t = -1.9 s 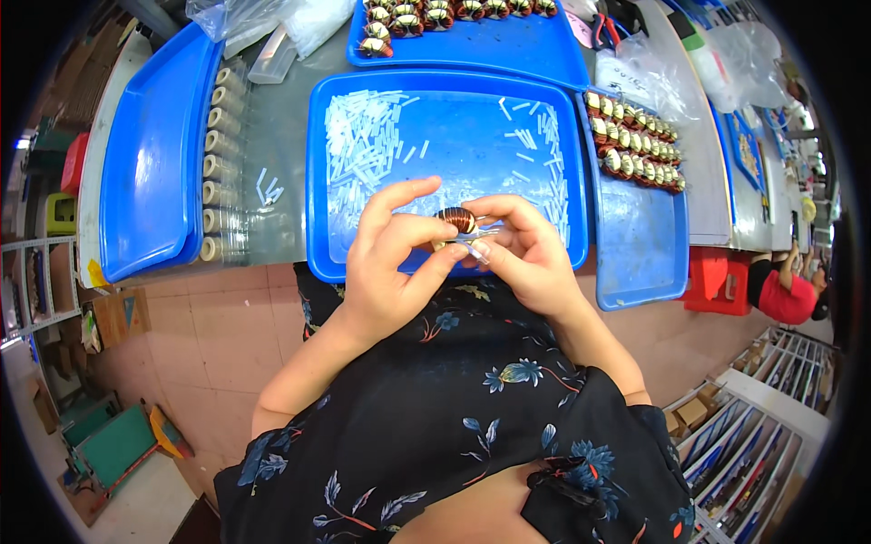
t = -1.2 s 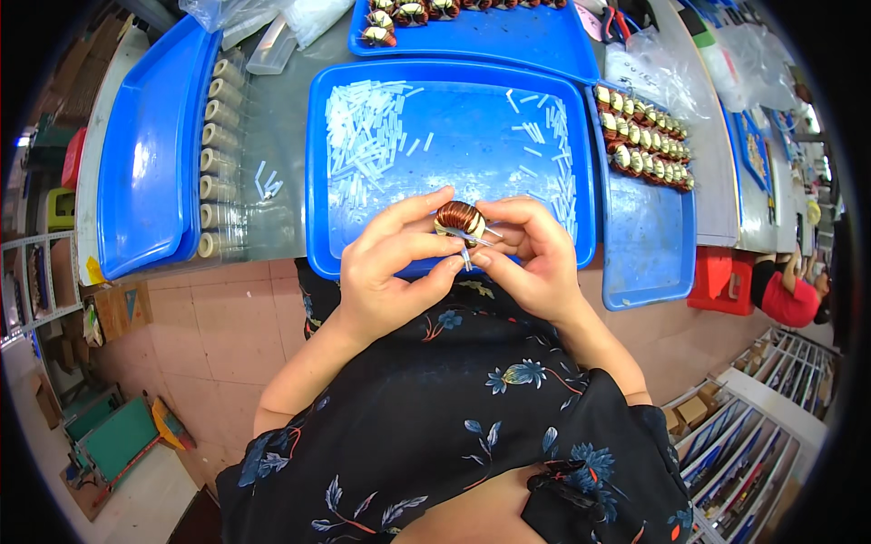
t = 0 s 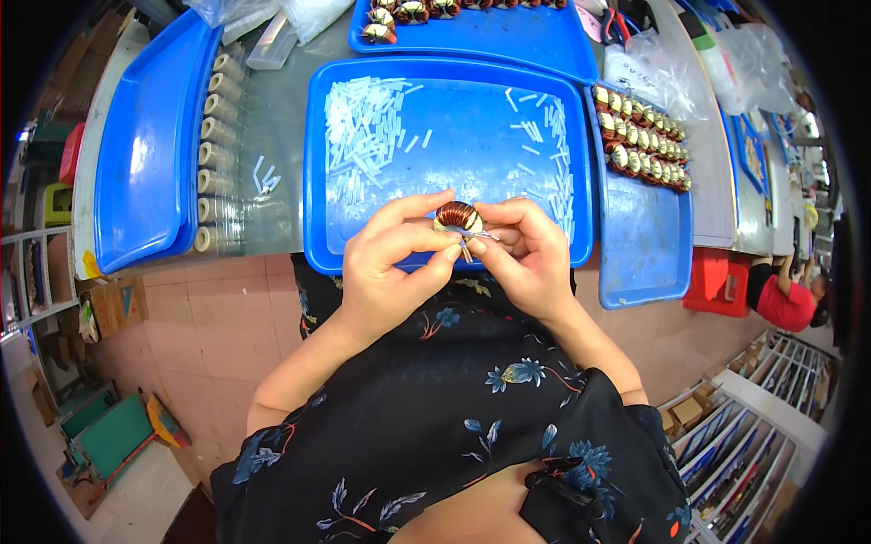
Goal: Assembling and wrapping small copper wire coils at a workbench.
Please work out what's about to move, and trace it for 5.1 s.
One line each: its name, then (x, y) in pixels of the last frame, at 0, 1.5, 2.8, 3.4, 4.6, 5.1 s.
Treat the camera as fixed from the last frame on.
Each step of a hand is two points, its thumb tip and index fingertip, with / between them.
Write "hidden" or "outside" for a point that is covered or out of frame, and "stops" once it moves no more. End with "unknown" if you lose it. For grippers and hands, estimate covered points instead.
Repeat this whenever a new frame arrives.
copper wire coil with cream core: (457, 220) (469, 229) (609, 178) (613, 158) stops
left hand: (449, 250)/(451, 238) (461, 253)/(439, 204) (596, 153)/(598, 139) (602, 166)/(603, 138) (619, 211)/(629, 186) (618, 238)/(630, 219)
right hand: (473, 241)/(476, 209) (471, 261)/(475, 191) (596, 194)/(611, 178) (596, 176)/(609, 168) (639, 182)/(640, 187) (650, 195)/(650, 197)

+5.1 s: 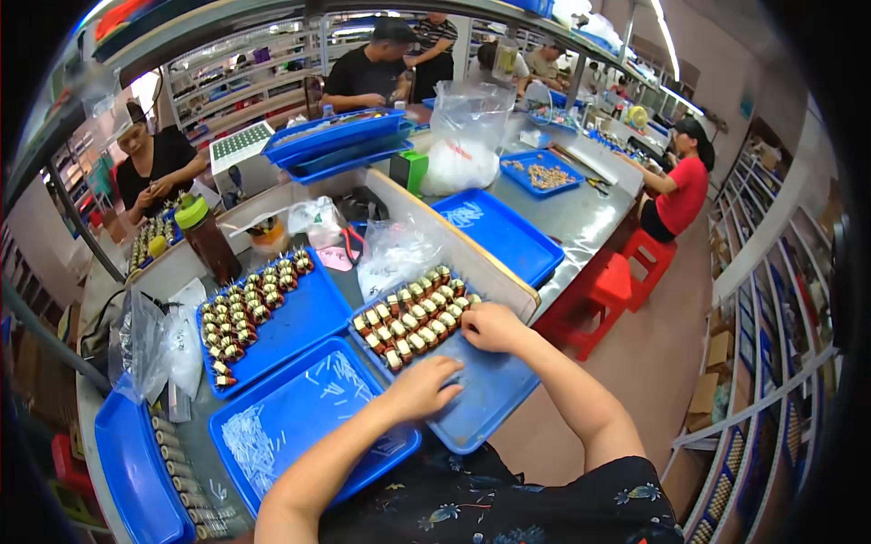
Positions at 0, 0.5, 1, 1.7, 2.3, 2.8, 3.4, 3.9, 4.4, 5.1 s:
left hand: (457, 390)/(459, 367) (275, 440)/(275, 441) outside (311, 536)/(317, 535) (340, 528)/(339, 526) outside outside outside outside outside
right hand: (468, 329)/(472, 329) (458, 342)/(461, 335) (387, 415)/(389, 408) (417, 420)/(411, 413) (412, 426)/(408, 422) (407, 430)/(404, 425) (398, 435)/(394, 431) (396, 439)/(391, 434) (395, 444)/(392, 438) (411, 405)/(407, 401)

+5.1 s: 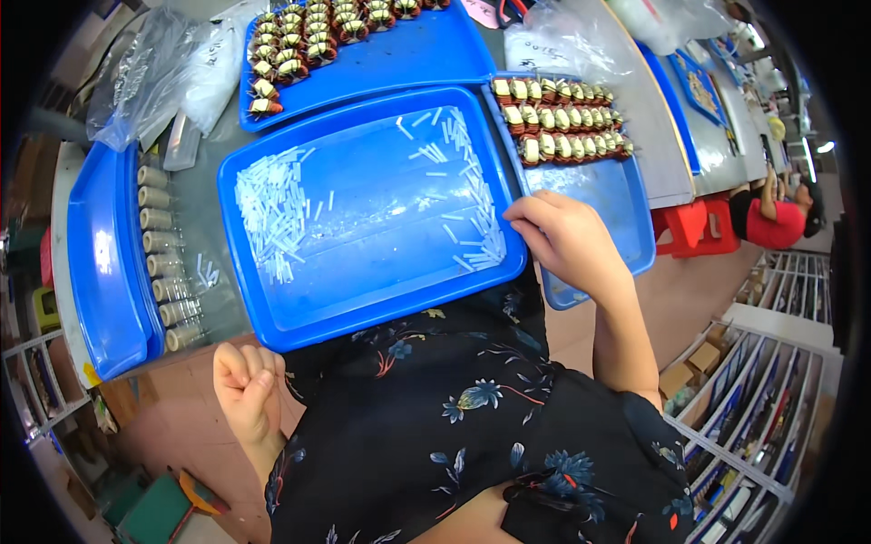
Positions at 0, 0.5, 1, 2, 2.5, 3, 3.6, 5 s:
copper wire coil with cream core: (263, 90) (263, 90) (263, 90) (271, 86) (282, 84) (285, 72) (337, 241) (360, 274)
left hand: (270, 375)/(243, 377) (249, 350)/(261, 336) (247, 351)/(252, 346) (276, 324)/(269, 322) (315, 381)/(307, 377) (303, 363)/(297, 362) (379, 255)/(328, 203) (394, 272)/(373, 243)
right hand: (521, 223)/(518, 216) (489, 131)/(490, 124) (284, 119)/(295, 95) (285, 108)/(273, 86) (291, 81)/(283, 59) (282, 56)/(281, 52) (367, 227)/(356, 186) (382, 280)/(388, 275)

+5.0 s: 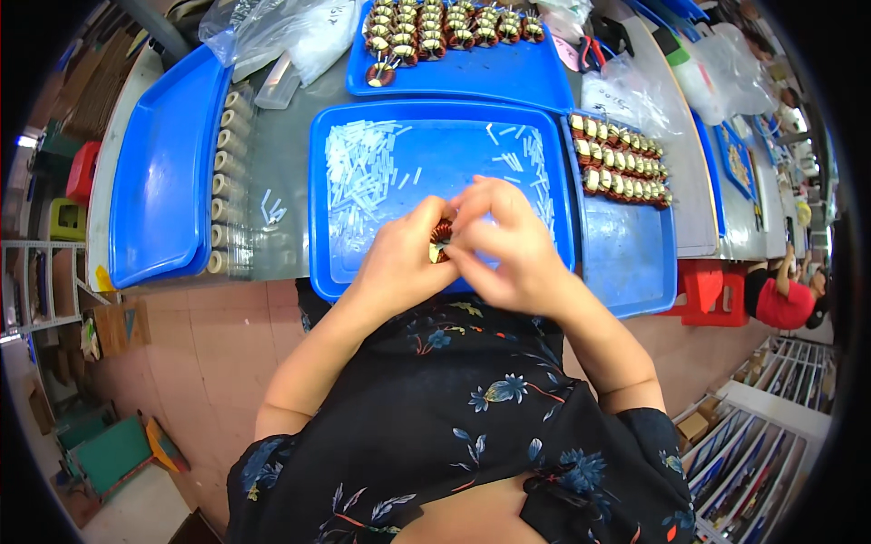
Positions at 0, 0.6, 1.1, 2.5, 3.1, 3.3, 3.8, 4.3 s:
copper wire coil with cream core: (442, 241) (439, 229) (425, 220) (432, 208) (440, 248) (436, 251) (457, 239) (455, 255)
left hand: (463, 253)/(451, 222) (455, 231)/(443, 206) (424, 224)/(420, 200) (440, 210)/(427, 186) (468, 260)/(456, 235) (462, 259)/(446, 237) (481, 247)/(465, 223) (473, 254)/(453, 234)
right hand: (460, 252)/(470, 246) (462, 248)/(465, 236) (432, 252)/(435, 236) (440, 252)/(434, 231) (455, 250)/(456, 242) (448, 251)/(449, 241) (468, 234)/(468, 227) (474, 258)/(477, 251)

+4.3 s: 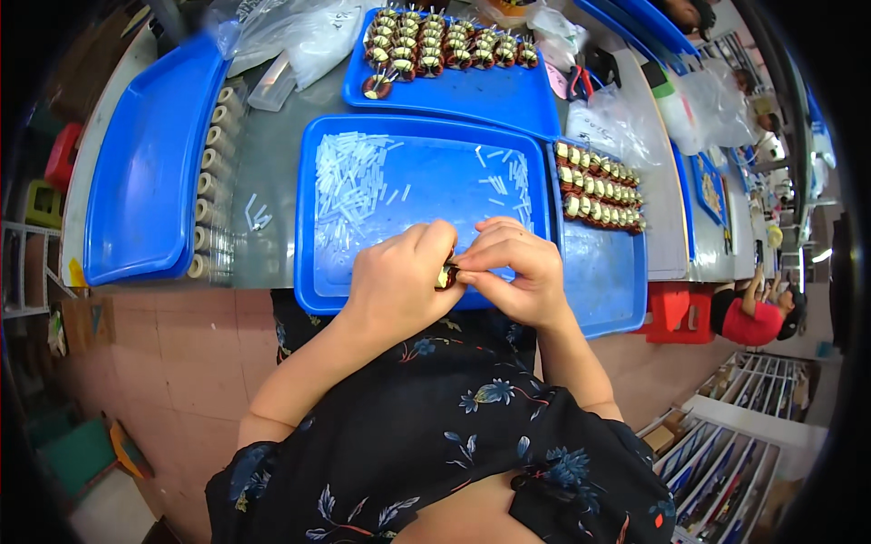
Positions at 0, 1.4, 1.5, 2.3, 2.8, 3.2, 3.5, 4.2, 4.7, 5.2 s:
copper wire coil with cream core: (446, 273) (395, 254) (397, 255) (388, 285) (397, 314) (395, 313) (373, 304) (423, 236) (436, 253) (427, 254)
small translucent plastic sleeve: hidden hidden hidden hidden hidden hidden hidden (439, 205) (444, 224) (443, 228)
left hand: (460, 272)/(444, 252) (426, 268)/(400, 230) (427, 271)/(400, 233) (393, 291)/(404, 261) (410, 324)/(416, 297) (397, 323)/(395, 309) (359, 303)/(368, 294) (414, 217)/(425, 212) (439, 236)/(439, 240) (438, 240)/(436, 242)
right hand: (463, 277)/(468, 271) (524, 235)/(527, 226) (511, 241)/(514, 232) (516, 207)/(516, 203) (404, 190)/(399, 183) (394, 192)/(391, 187) (380, 196)/(379, 183) (450, 189)/(440, 173) (449, 214)/(445, 201) (451, 221)/(451, 210)

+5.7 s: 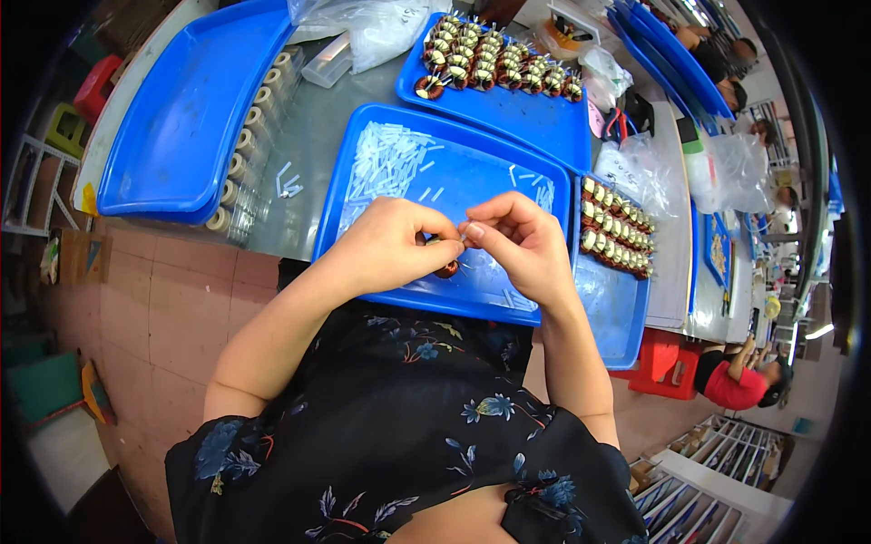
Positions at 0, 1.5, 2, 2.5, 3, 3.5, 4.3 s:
copper wire coil with cream core: (442, 260) (443, 269) (430, 276) (428, 286) (461, 281) (454, 289) (456, 293)
left hand: (458, 248)/(454, 255) (457, 303)/(468, 241) (444, 300)/(447, 258) (443, 298)/(441, 264) (480, 316)/(480, 268) (470, 320)/(466, 278) (481, 323)/(470, 282)
right hand: (471, 229)/(470, 218) (470, 277)/(470, 270) (450, 282)/(456, 271) (453, 286)/(456, 277) (485, 279)/(483, 266) (480, 291)/(476, 272) (479, 286)/(471, 256)

